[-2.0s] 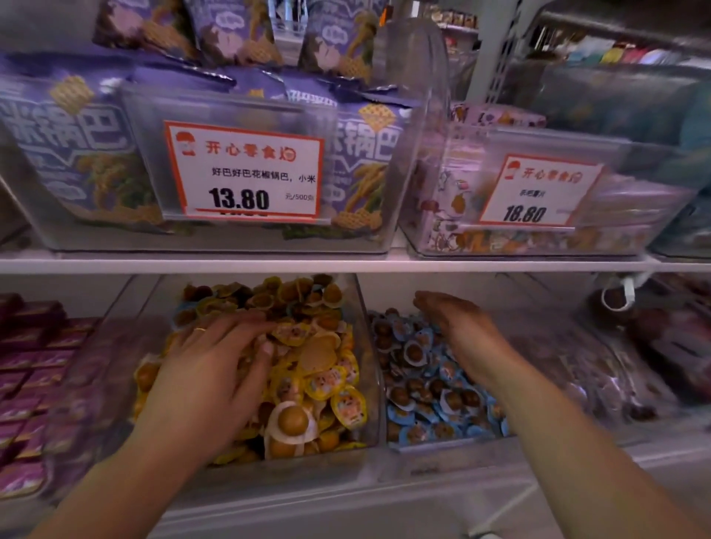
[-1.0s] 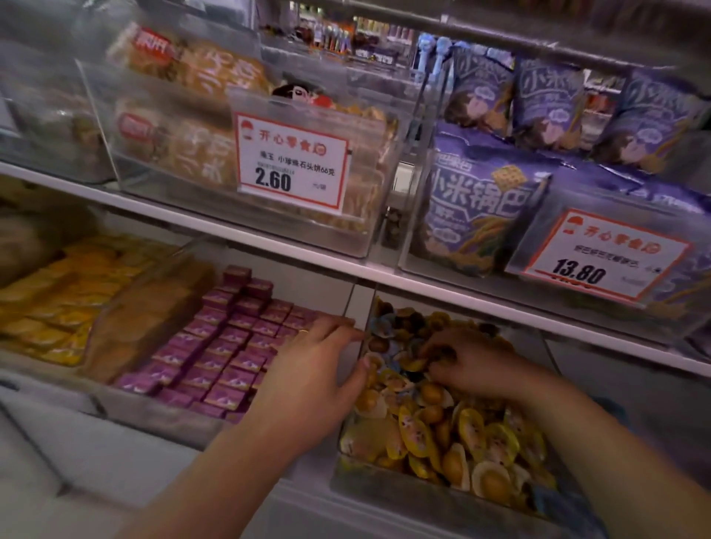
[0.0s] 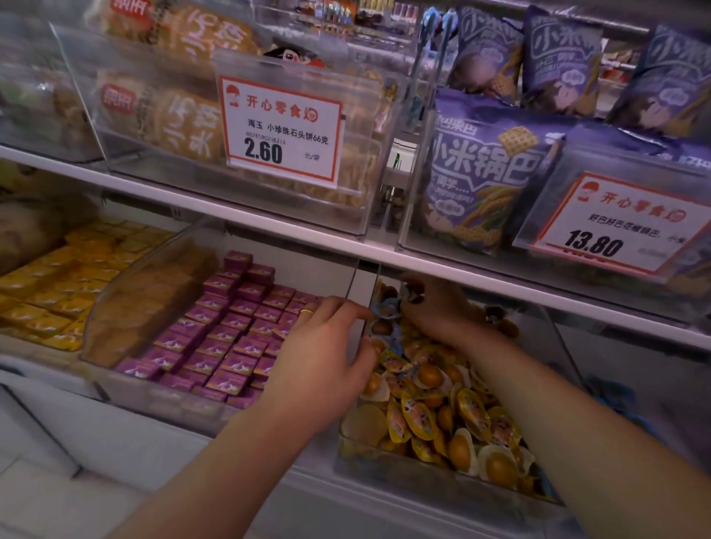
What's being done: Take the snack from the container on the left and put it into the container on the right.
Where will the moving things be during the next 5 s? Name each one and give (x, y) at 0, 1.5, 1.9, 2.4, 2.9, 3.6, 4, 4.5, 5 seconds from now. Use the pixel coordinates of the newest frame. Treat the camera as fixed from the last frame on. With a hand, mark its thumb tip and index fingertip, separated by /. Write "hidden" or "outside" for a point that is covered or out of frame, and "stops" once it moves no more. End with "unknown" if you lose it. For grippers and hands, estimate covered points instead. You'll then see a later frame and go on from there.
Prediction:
bunch of blue snack cups: (400, 300) (516, 383) (513, 382) (525, 378) (585, 408) hidden hidden hidden hidden
bunch of blue snack cups: hidden hidden hidden hidden hidden hidden (412, 334) (399, 332) (390, 345)
left hand: (369, 340)/(370, 315) (483, 366)/(502, 343) (467, 385)/(505, 353) (465, 368)/(469, 358) (556, 403)/(582, 353) (515, 389)/(519, 384) (381, 370)/(385, 344) (348, 343)/(365, 328) (373, 340)/(391, 328)
right hand: (397, 301)/(405, 278) (499, 363)/(480, 347) (503, 365)/(492, 351) (509, 367)/(501, 338) (558, 370)/(533, 358) outside (460, 339)/(444, 317) (380, 354)/(385, 338) (388, 355)/(373, 355)

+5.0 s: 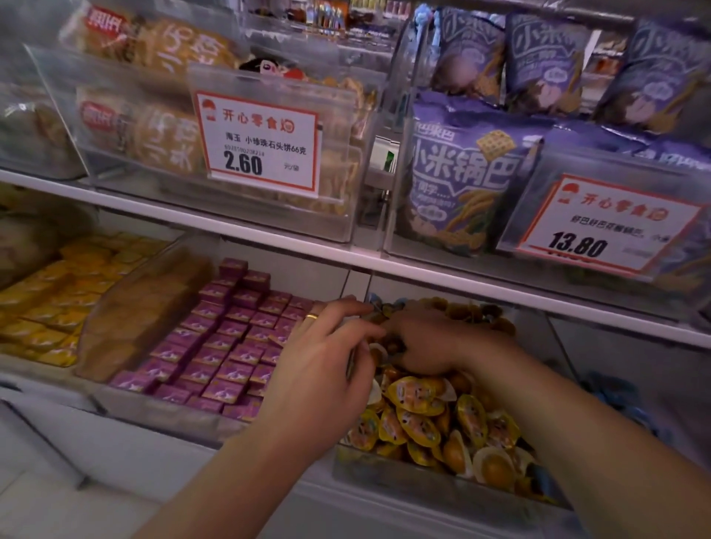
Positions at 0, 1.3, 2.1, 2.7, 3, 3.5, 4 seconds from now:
bunch of blue snack cups: (384, 349) (481, 364) hidden hidden hidden hidden hidden
left hand: (365, 346)/(382, 333) (469, 368)/(485, 344) (388, 355)/(394, 334) (356, 352)/(360, 332) (358, 351)/(363, 328) (377, 435)/(407, 419) (409, 424)/(393, 402)
right hand: (383, 358)/(368, 359) (477, 334)/(424, 336) (659, 383)/(646, 375) (377, 404)/(368, 363) (408, 368)/(392, 334) (403, 416)/(389, 379) (440, 411)/(414, 384)

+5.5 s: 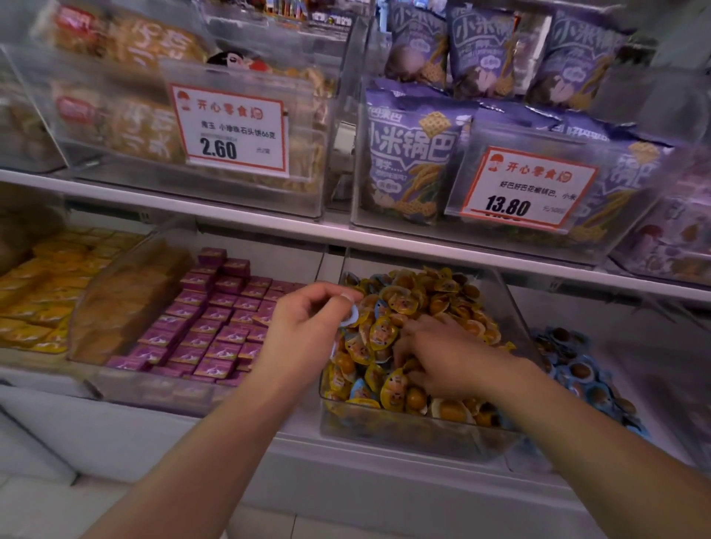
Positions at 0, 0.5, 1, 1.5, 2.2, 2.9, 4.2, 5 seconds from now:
bunch of blue snack cups: (347, 315) (344, 315) (358, 301) (585, 362) hidden hidden hidden hidden
blue snack cup: hidden hidden (430, 330) (547, 368) hidden hidden hidden hidden
blue snack cup: hidden hidden hidden hidden hidden hidden (388, 309) (388, 329)
left hand: (345, 295)/(362, 298) (342, 300)/(360, 300) (367, 302)/(377, 273) (510, 403)/(501, 332) (338, 321)/(342, 296) (338, 317)/(343, 295) (391, 308)/(393, 294) (392, 360)/(404, 332)
right hand: (405, 374)/(393, 365) (390, 398)/(341, 377) (429, 315)/(413, 316) (539, 342)/(524, 335) (431, 297)/(418, 283) (389, 333)/(383, 304) (429, 321)/(423, 313) (380, 303)/(380, 287)

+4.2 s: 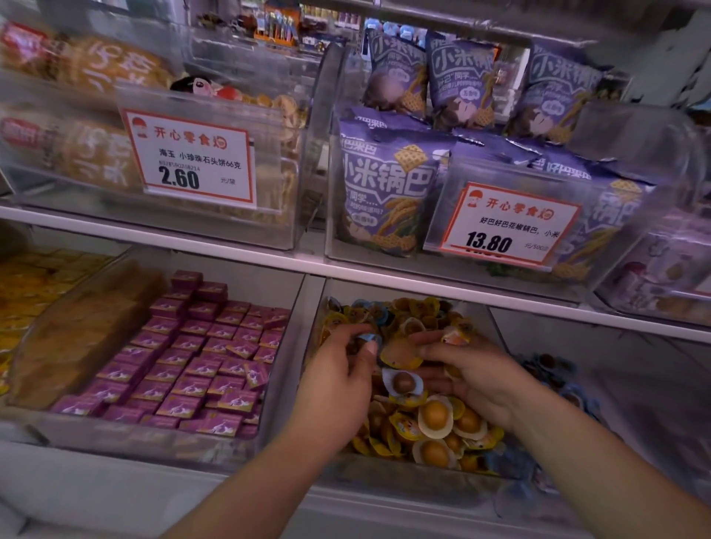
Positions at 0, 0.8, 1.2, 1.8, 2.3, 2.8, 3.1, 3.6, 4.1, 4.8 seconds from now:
blue snack cup: (368, 341) (368, 363) (368, 356) (391, 321) hidden hidden hidden hidden hidden hidden
bunch of blue snack cups: hidden (359, 336) (373, 336) (447, 361) (538, 361) hidden hidden hidden hidden hidden
left hand: (371, 341)/(374, 325) (372, 397)/(385, 366) (374, 361)/(383, 337) (392, 328)/(397, 309) (529, 380)/(507, 322) (431, 373)/(421, 371) (398, 368)/(392, 365) (397, 387)/(379, 351) (394, 386)/(380, 364) (401, 369)/(378, 340)
right hand: (412, 354)/(405, 344) (361, 333)/(361, 315) (364, 347)/(361, 338) (451, 354)/(434, 350) (517, 346)/(507, 340) (564, 337)/(557, 345) (481, 329)/(458, 319) (326, 297)/(339, 305) (329, 291)/(330, 310) (407, 339)/(395, 345)

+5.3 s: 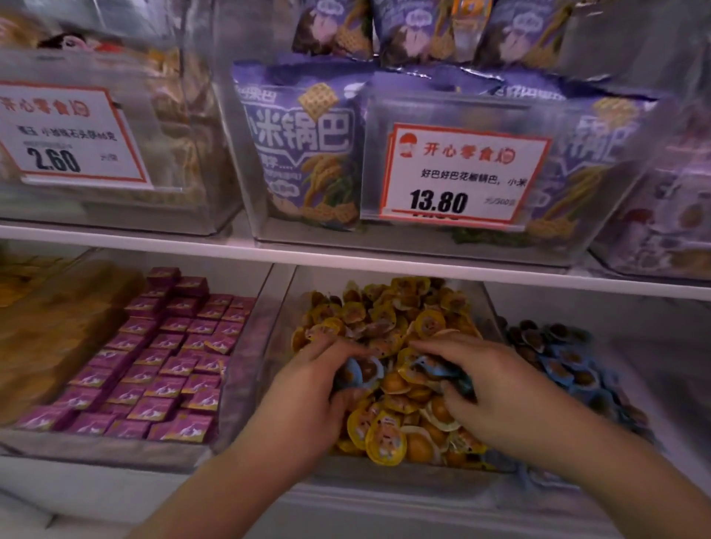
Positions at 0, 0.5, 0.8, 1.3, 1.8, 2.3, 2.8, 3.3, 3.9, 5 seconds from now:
bunch of blue snack cups: (359, 373) (353, 339) (360, 354) (364, 320) (460, 366) (549, 384) hidden hidden hidden hidden
blue snack cup: (440, 368) (444, 369) (444, 374) (446, 345) (480, 383) hidden hidden hidden hidden hidden
left hand: (359, 390)/(374, 353) (348, 350)/(357, 325) (384, 357)/(370, 333) (378, 300)/(374, 305) (480, 337)/(476, 310) (595, 391)/(547, 297) (489, 346)/(492, 335) (347, 344)/(364, 328) (269, 348)/(289, 337) (335, 327)/(347, 316)
right hand: (437, 381)/(399, 337) (447, 339)/(420, 329) (439, 387)/(421, 351) (438, 343)/(429, 336) (466, 326)/(430, 330) (514, 345)/(493, 323) (627, 324)/(612, 316) (497, 321)/(468, 308) (359, 325)/(352, 315) (366, 298)/(380, 280)

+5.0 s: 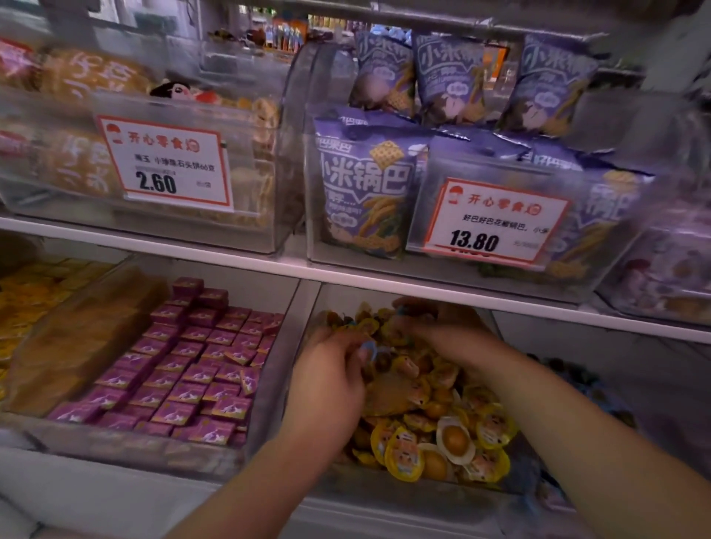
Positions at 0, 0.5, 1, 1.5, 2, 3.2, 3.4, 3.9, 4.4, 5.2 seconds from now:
blue snack cup: (366, 350) (371, 353) (404, 349) hidden hidden hidden hidden hidden hidden hidden
blue snack cup: hidden (452, 347) (452, 350) (565, 374) (567, 383) hidden hidden hidden hidden hidden
left hand: (358, 345)/(369, 336) (369, 349)/(380, 347) (402, 356)/(412, 336) (551, 419)/(548, 341) (522, 464)/(492, 401) (455, 407)/(459, 392) (427, 372)/(427, 366) (514, 482)/(496, 415) (493, 470)/(493, 388) (486, 450)/(480, 398)
right hand: (388, 320)/(396, 304) (437, 353)/(433, 341) (438, 342)/(430, 336) (547, 378)/(536, 366) (572, 384)/(567, 387) (524, 377)/(504, 353) stops

